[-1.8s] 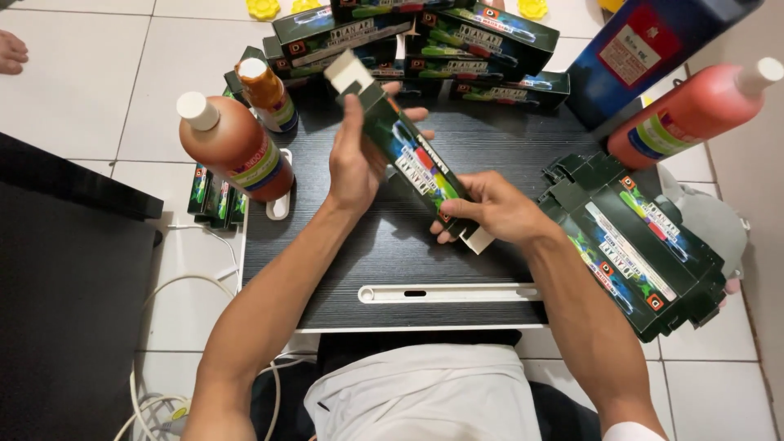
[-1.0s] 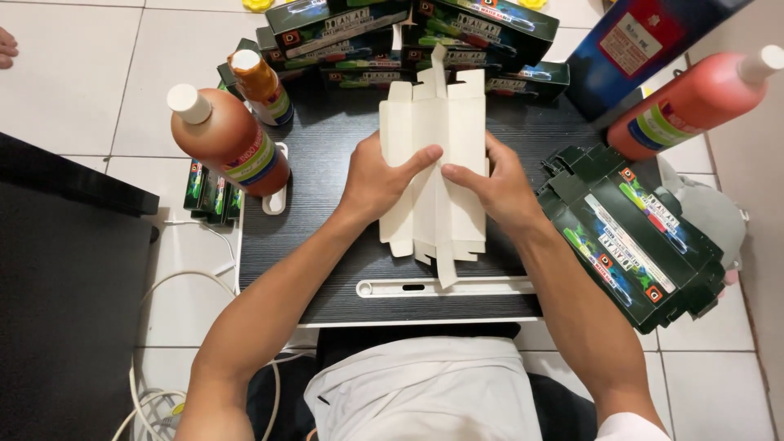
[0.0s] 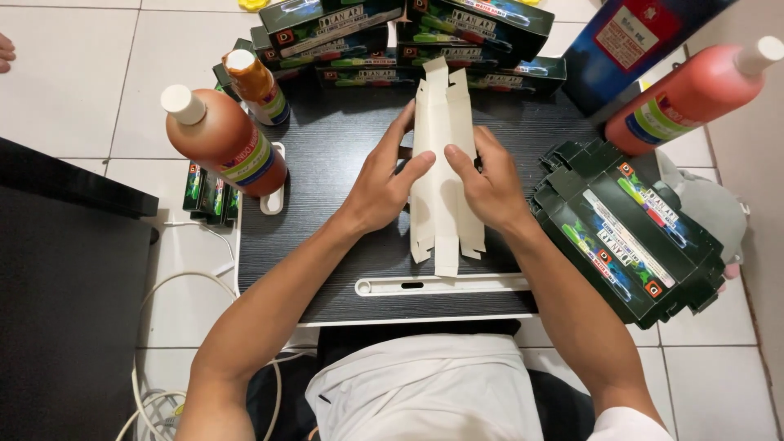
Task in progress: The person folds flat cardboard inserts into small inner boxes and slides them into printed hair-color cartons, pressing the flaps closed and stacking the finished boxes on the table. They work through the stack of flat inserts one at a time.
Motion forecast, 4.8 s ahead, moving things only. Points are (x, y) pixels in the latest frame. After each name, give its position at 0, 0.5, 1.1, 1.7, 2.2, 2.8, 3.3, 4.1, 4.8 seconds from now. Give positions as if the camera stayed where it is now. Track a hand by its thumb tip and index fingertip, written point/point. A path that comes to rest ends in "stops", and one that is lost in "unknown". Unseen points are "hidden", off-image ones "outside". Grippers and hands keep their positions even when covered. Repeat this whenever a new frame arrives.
dark green printed cardboard carton: (445, 169) (449, 158) (442, 159) (440, 175) (447, 187) (448, 199) (448, 204) (439, 204) (439, 208)
left hand: (429, 150)/(414, 103) (415, 144)/(404, 101) (445, 203)/(413, 115) (472, 242)/(422, 143) (439, 215)/(425, 143) (454, 218)/(435, 148) (448, 211)/(443, 146) (440, 213)/(421, 139) (442, 214)/(434, 144)
right hand: (450, 143)/(444, 144) (455, 129)/(438, 129) (466, 123)/(457, 103) (470, 153)/(460, 151) (469, 165)/(463, 165) (460, 167)/(458, 164) (451, 172)/(458, 165) (443, 188)/(446, 182) (434, 195)/(435, 186)

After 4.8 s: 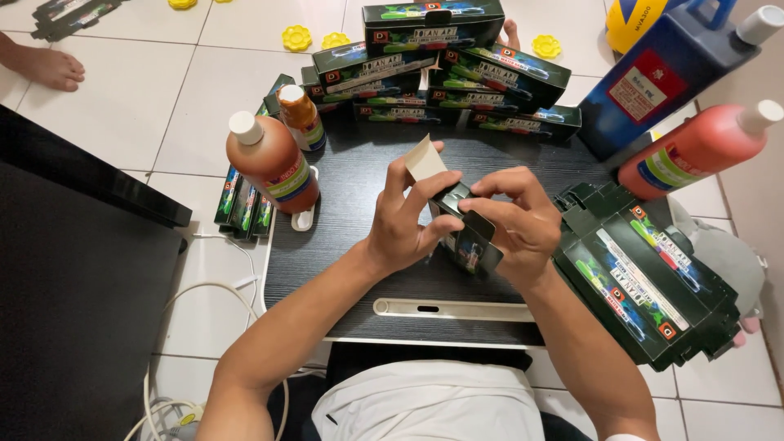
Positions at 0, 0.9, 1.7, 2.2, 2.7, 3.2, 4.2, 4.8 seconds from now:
dark green printed cardboard carton: (463, 224) (476, 238) (482, 228) (499, 212) (504, 154) (489, 131) (496, 122) (485, 123)
left hand: (466, 229)/(461, 169) (466, 222)/(460, 181) (473, 237)/(466, 220) (476, 277)/(476, 276) (464, 248)/(472, 248) (466, 227)/(474, 230) (461, 218)/(437, 167) (476, 210)/(468, 182)
right hand: (459, 212)/(460, 204) (507, 204)/(490, 193) (511, 261)/(506, 251) (499, 298)/(514, 271) (496, 241)/(505, 235) (485, 221)/(483, 219) (474, 203)/(474, 211) (462, 202)/(466, 213)

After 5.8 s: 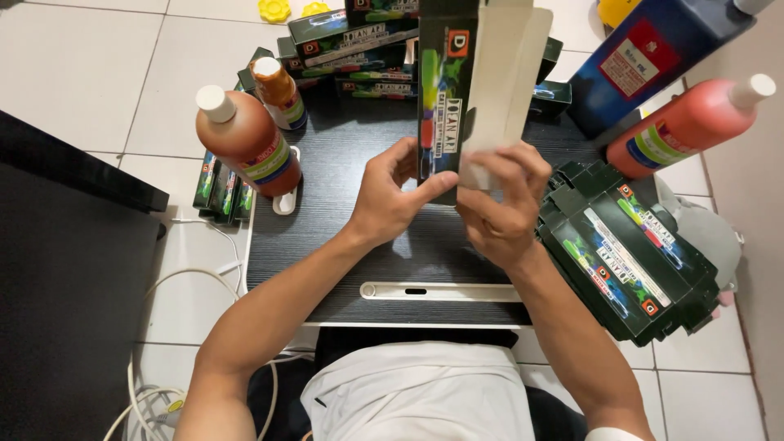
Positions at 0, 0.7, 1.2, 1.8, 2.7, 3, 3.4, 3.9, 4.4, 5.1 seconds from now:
dark green printed cardboard carton: (466, 104) (421, 115) (437, 138) (453, 196) (457, 211) (456, 217) (458, 217) (453, 214) (454, 215) (463, 182)
left hand: (460, 180)/(447, 154) (440, 153)/(414, 138) (455, 175)/(411, 157) (473, 241)/(468, 194) (446, 222)/(443, 211) (448, 221)/(442, 221) (466, 221)/(453, 213) (465, 209)/(457, 211) (468, 213)/(461, 214) (425, 178)/(432, 169)
right hand: (447, 184)/(450, 192) (438, 186)/(436, 189) (482, 181)/(492, 154) (480, 198)/(480, 188) (481, 221)/(480, 212) (471, 227)/(469, 223) (468, 216)/(465, 215) (464, 218)/(462, 215) (461, 214)/(455, 213) (486, 179)/(484, 183)

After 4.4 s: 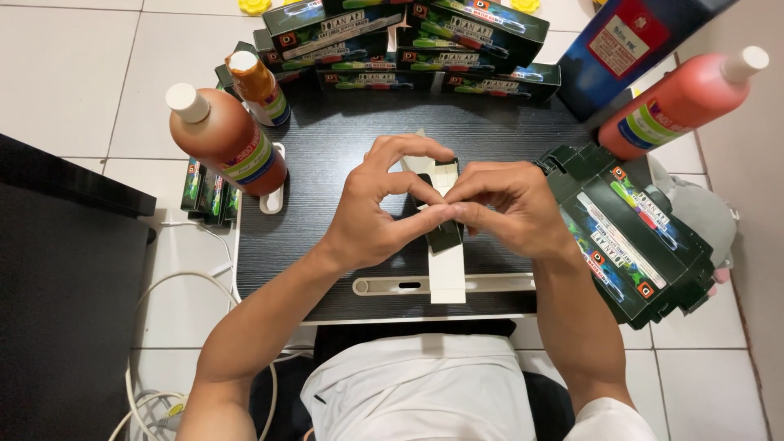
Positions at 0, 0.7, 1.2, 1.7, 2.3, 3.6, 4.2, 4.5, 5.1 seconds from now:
dark green printed cardboard carton: (441, 211) (451, 175) (459, 175) (457, 185) (456, 185) (443, 126) (463, 111) (457, 105) (441, 145)
left hand: (455, 208)/(448, 209) (409, 173)/(415, 164) (453, 198)/(441, 181) (437, 197)/(437, 182) (452, 199)/(435, 185) (431, 188)/(393, 176) (437, 185)/(405, 170) (435, 172)/(401, 152) (385, 150)/(373, 127)
right hand: (450, 209)/(443, 207) (474, 172)/(473, 176) (477, 166)/(479, 169) (486, 147)/(488, 150) (498, 140)/(492, 138) (410, 187)/(432, 187) (410, 182)/(415, 194) (415, 177)/(424, 162) (501, 145)/(510, 127)

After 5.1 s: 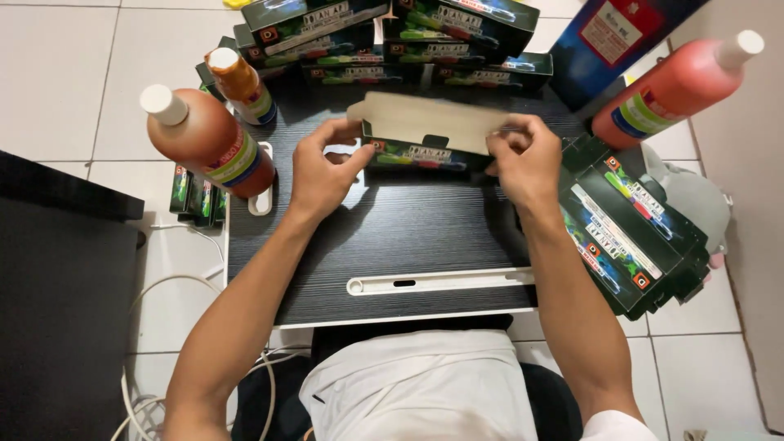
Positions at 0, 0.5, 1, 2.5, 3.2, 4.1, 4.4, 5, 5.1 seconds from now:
dark green printed cardboard carton: (431, 141) (423, 173) (421, 169) (418, 153) (419, 157) stops
left hand: (373, 147)/(361, 124) (361, 172)/(355, 145) (357, 171)/(360, 144) (350, 150)/(361, 140) (362, 145)/(359, 147) (368, 138)/(365, 137) (374, 140)/(367, 133) (380, 152)/(371, 137) (380, 156)/(370, 139)
right hand: (492, 139)/(500, 120) (481, 166)/(495, 134) (481, 166)/(491, 139) (505, 135)/(494, 138) (479, 144)/(489, 135) (476, 137)/(480, 122) (476, 146)/(477, 130) (440, 168)/(468, 140) (448, 169)/(466, 139)

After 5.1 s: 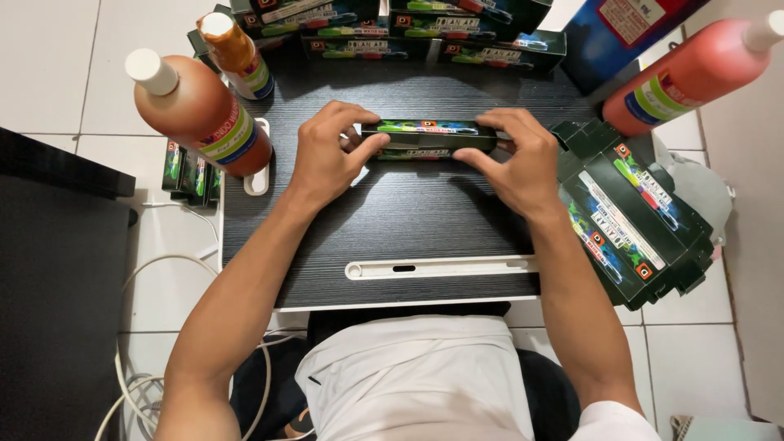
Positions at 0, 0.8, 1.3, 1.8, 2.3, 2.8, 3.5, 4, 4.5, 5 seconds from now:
dark green printed cardboard carton: (429, 138) (430, 141) (429, 140) (353, 158) (185, 160) (191, 153) (178, 160) (178, 160) hidden hidden
left hand: (384, 134)/(375, 116) (380, 147)/(378, 123) (383, 156)/(375, 121) (265, 223)/(235, 170) (189, 200)/(170, 198) (227, 181)/(212, 179) (330, 178)/(322, 185) (426, 139)/(419, 133) (438, 141)/(433, 141) (436, 143)/(433, 140)
right hand: (457, 150)/(477, 119) (480, 149)/(483, 126) (482, 147)/(484, 123) (481, 131)/(482, 112) (459, 141)/(462, 126) (451, 146)/(454, 135) (449, 152)/(454, 148) (482, 165)/(501, 133) (542, 210)/(571, 180) (571, 207)/(577, 176)

